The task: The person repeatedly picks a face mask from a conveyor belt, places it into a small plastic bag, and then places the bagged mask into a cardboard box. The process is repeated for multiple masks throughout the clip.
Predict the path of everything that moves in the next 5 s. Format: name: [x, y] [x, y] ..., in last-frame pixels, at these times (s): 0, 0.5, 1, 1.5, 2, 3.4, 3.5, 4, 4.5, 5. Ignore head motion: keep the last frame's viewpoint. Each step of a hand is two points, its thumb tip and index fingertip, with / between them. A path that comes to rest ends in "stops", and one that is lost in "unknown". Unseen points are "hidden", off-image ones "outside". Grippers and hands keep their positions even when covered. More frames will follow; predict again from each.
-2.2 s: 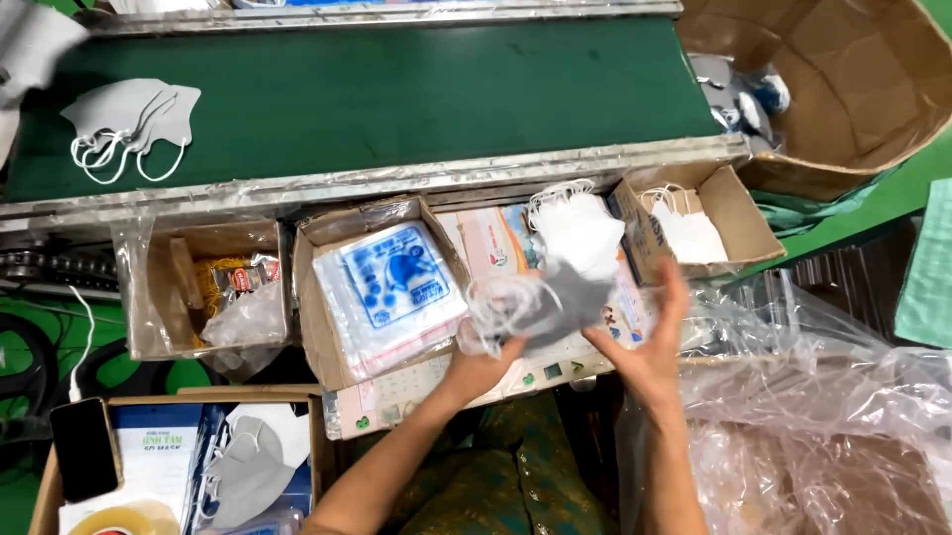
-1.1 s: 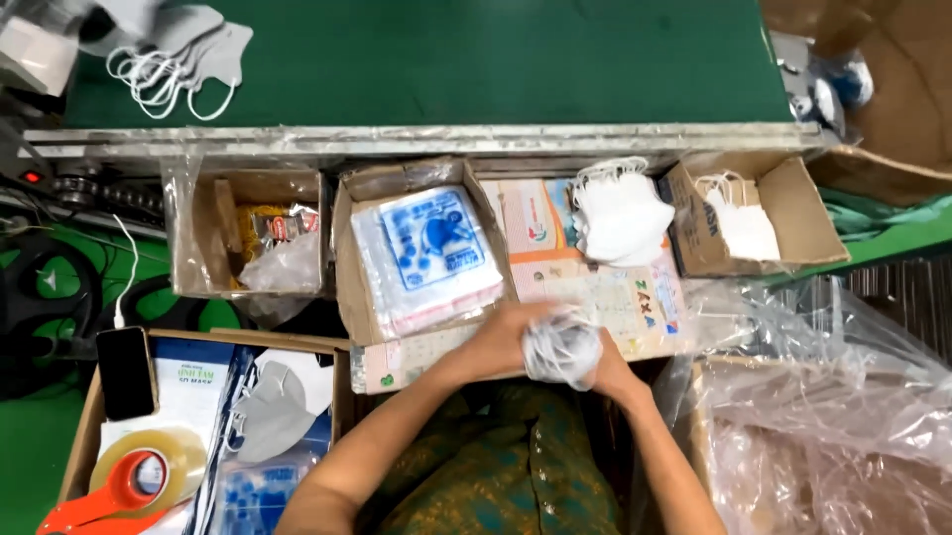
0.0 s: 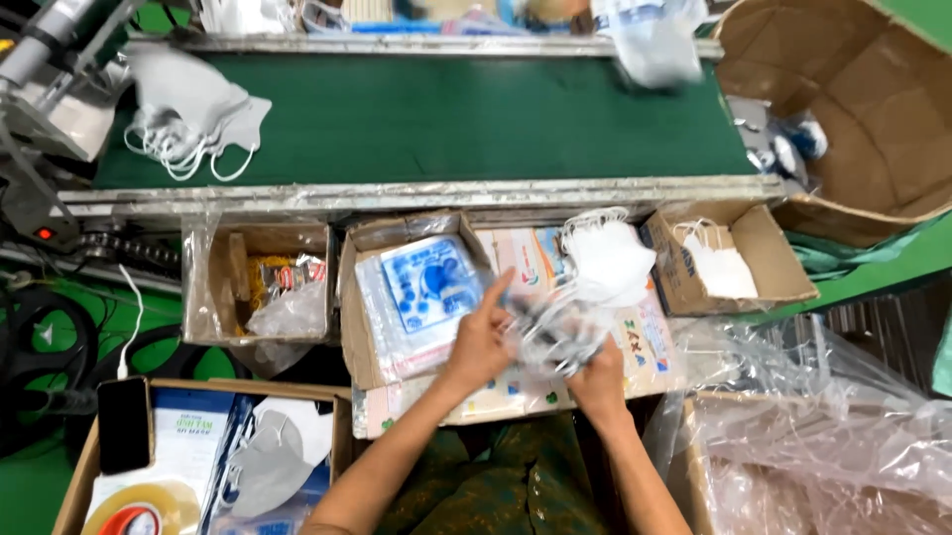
stack of grey face masks: [559, 333] [598, 382] [597, 350] [592, 389] [602, 414] [601, 411] [594, 404] [780, 119] hidden hidden
small clear plastic bag: [533, 324] [569, 355] [601, 345] [601, 371] [611, 394] [604, 406] [597, 396] [780, 119] hidden hidden
left hand: [521, 329]/[513, 284] [556, 374]/[553, 322] [592, 362]/[602, 332] [586, 362]/[595, 303] [601, 393]/[622, 327] [562, 342]/[557, 339] [572, 343]/[559, 323] [447, 248]/[444, 225] [401, 197]/[397, 182] [374, 183]/[366, 162]
right hand: [556, 349]/[567, 321] [614, 385]/[625, 373] [608, 374]/[616, 348] [640, 341]/[645, 320] [730, 380]/[741, 369] [699, 402]/[688, 409] [668, 380]/[687, 393] [667, 291]/[666, 277] [574, 346]/[567, 342] [586, 339]/[577, 355]

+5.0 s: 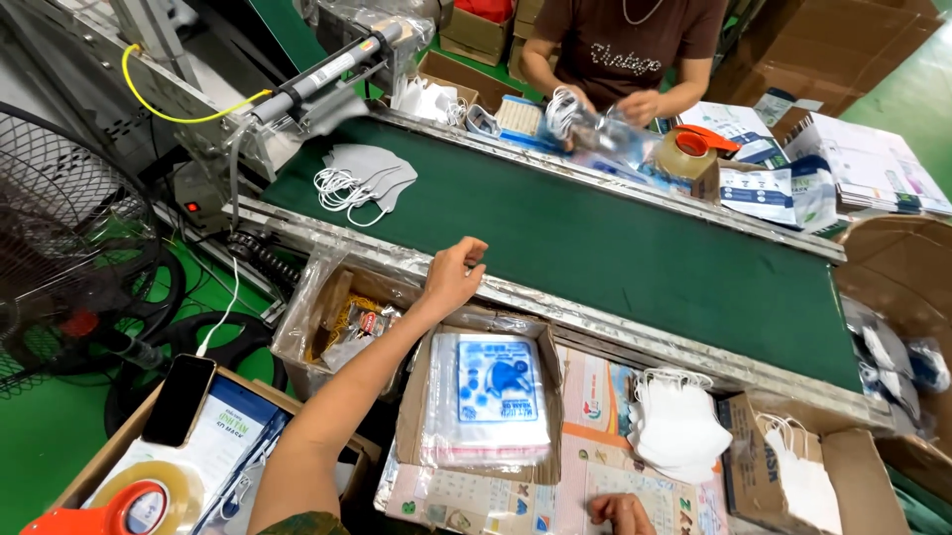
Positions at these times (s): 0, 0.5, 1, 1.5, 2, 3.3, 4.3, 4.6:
stack of grey face masks: [366, 177] [366, 177] [366, 177] [446, 194] [630, 431] [504, 423] [571, 474] [610, 512]
left hand: [483, 266]/[484, 246] [486, 254]/[490, 233] [485, 236]/[486, 194] [458, 210]/[458, 186] [579, 405]/[589, 363] [495, 458]/[479, 405] [543, 497]/[542, 472] [585, 524]/[589, 482]
right hand: [628, 495]/[612, 509] [609, 500]/[597, 512] [608, 502]/[599, 516] [614, 488]/[602, 497] [637, 448]/[661, 404] [794, 505]/[825, 489] [720, 445]/[746, 414] outside/[621, 468]

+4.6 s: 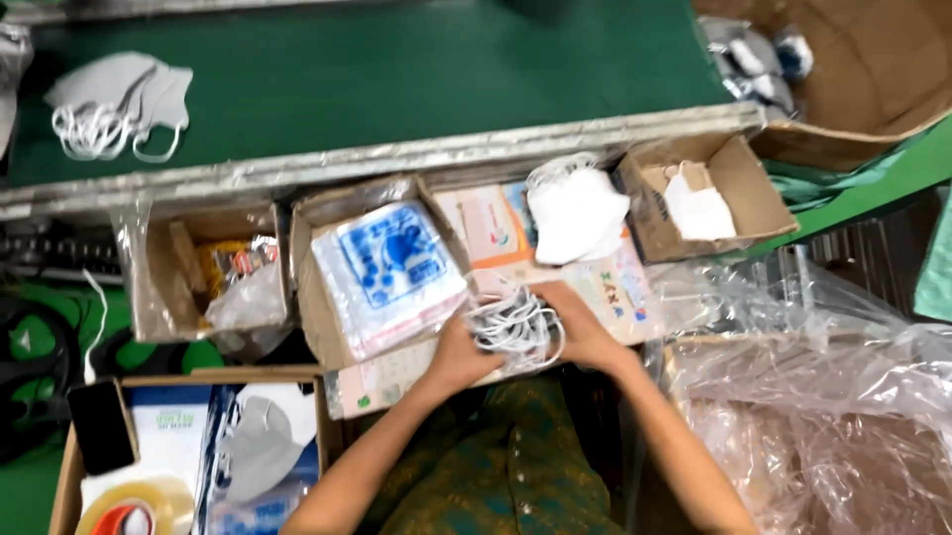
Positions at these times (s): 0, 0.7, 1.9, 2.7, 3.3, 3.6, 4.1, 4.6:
stack of grey face masks: [516, 327] [526, 359] [515, 320] [587, 336] [577, 350] [592, 375] [599, 352] [616, 361]
small clear plastic bag: hidden [395, 266] [514, 288] [586, 326] [580, 332] [593, 350] [604, 336] [619, 342]
left hand: [513, 344]/[504, 309] [521, 369]/[536, 347] [505, 303]/[499, 250] [590, 347]/[602, 314] [583, 327]/[593, 288] [588, 337]/[598, 271] [587, 327]/[585, 256] [603, 333]/[612, 268]
right hand: [530, 349]/[531, 283] [508, 363]/[503, 304] [553, 299]/[539, 273] [591, 354]/[603, 334] [595, 339]/[598, 315] [616, 297]/[619, 276] [882, 394]/[893, 401] [689, 362]/[705, 307]

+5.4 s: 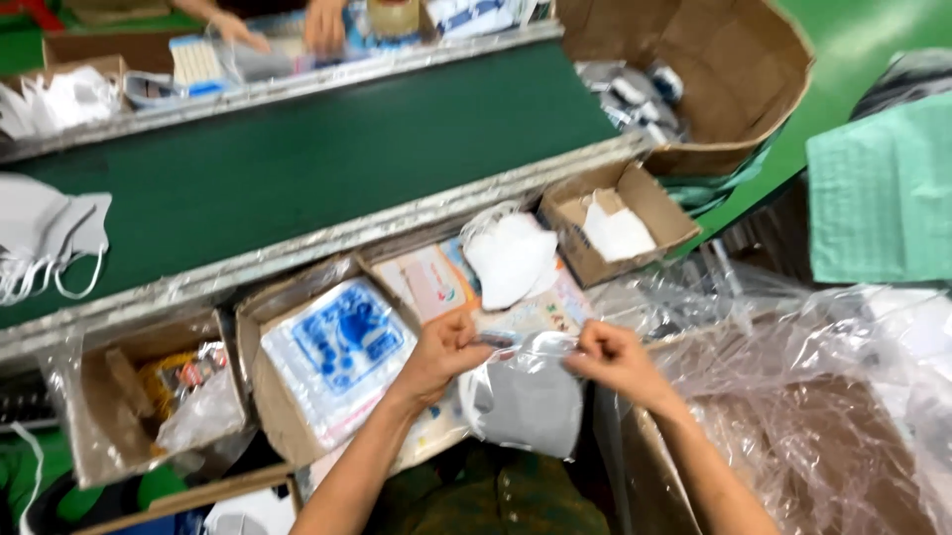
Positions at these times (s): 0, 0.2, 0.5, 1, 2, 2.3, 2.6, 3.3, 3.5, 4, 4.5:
stack of grey face masks: [525, 400] [522, 323] [636, 87] hidden hidden hidden hidden hidden hidden hidden hidden
stack of grey face masks: [54, 230] [54, 230] [54, 230] [54, 230] [349, 211] [472, 317] [578, 304] [505, 391] [510, 395] [511, 352] [494, 362]
small clear plastic bag: [525, 392] [522, 319] [636, 87] hidden hidden hidden hidden hidden hidden hidden hidden
small clear plastic bag: hidden hidden hidden [341, 362] [341, 362] [341, 362] [341, 362] [341, 362] [341, 362] [336, 351] [362, 333]
left hand: [477, 337]/[460, 347] [430, 301]/[422, 278] [348, 282]/[341, 263] [289, 240]/[272, 224] [333, 234]/[334, 213] [417, 320]/[417, 286] [476, 372]/[461, 334] [501, 404]/[485, 353] [507, 410]/[505, 364] [389, 360]/[387, 350] [389, 334]/[389, 330]
right hand: [584, 351]/[594, 359] [582, 292]/[605, 293] [601, 228]/[601, 204] [546, 321]/[537, 316] [511, 291]/[522, 240] [510, 310]/[501, 265] [580, 317]/[589, 289] [512, 399]/[507, 351] [503, 396]/[495, 344] [499, 386]/[497, 362] [489, 387]/[498, 345]

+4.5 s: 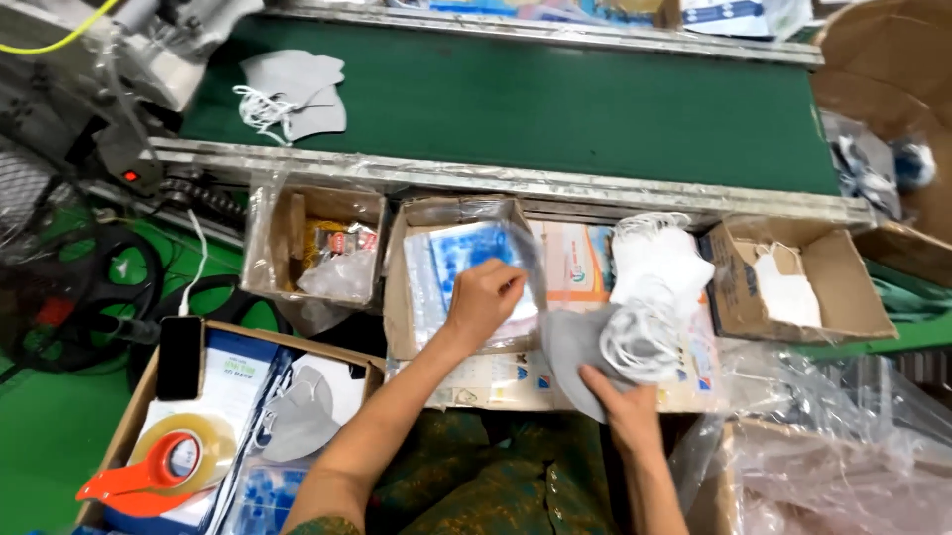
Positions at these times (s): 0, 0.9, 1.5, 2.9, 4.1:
stack of grey face masks: [607, 351] [648, 382] [630, 385] [608, 381] [603, 398]
small clear plastic bag: [503, 267] [623, 364] [632, 370] [611, 369] [603, 389]
left hand: [519, 281]/[521, 277] [618, 390]/[623, 348] [624, 377]/[641, 341] [609, 355]/[615, 291] [585, 340]/[577, 319]
right hand: [587, 372]/[611, 339] [676, 391]/[676, 371] [642, 387]/[646, 361] outside [679, 382]/[708, 399]

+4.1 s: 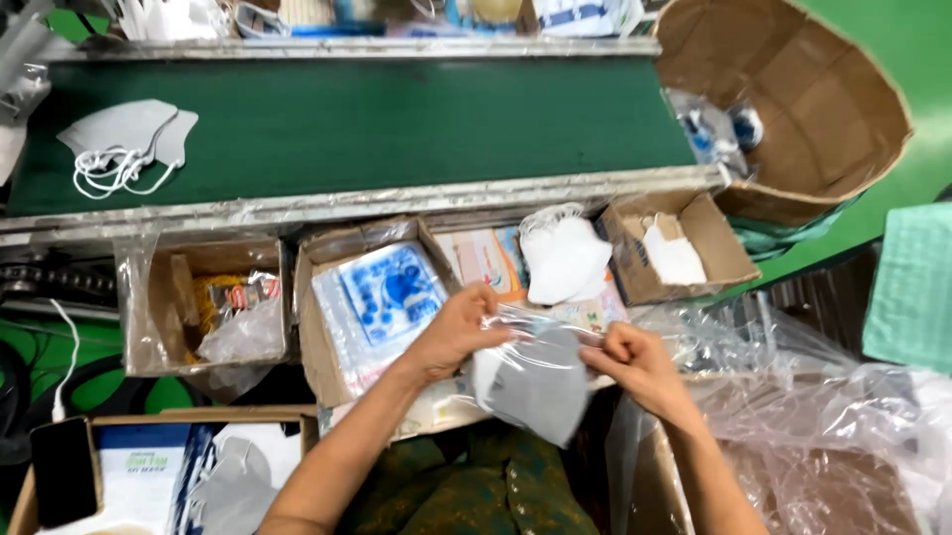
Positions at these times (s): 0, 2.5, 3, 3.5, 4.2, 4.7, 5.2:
stack of grey face masks: [128, 140] [128, 140] [128, 140] [277, 115] [597, 351] [537, 357] [538, 395]
left hand: [508, 330]/[497, 312] [323, 189]/[290, 152] [307, 166]/[263, 99] [289, 146]/[278, 121] [469, 339]/[471, 310] [523, 377]/[510, 330] [527, 405]/[528, 374]

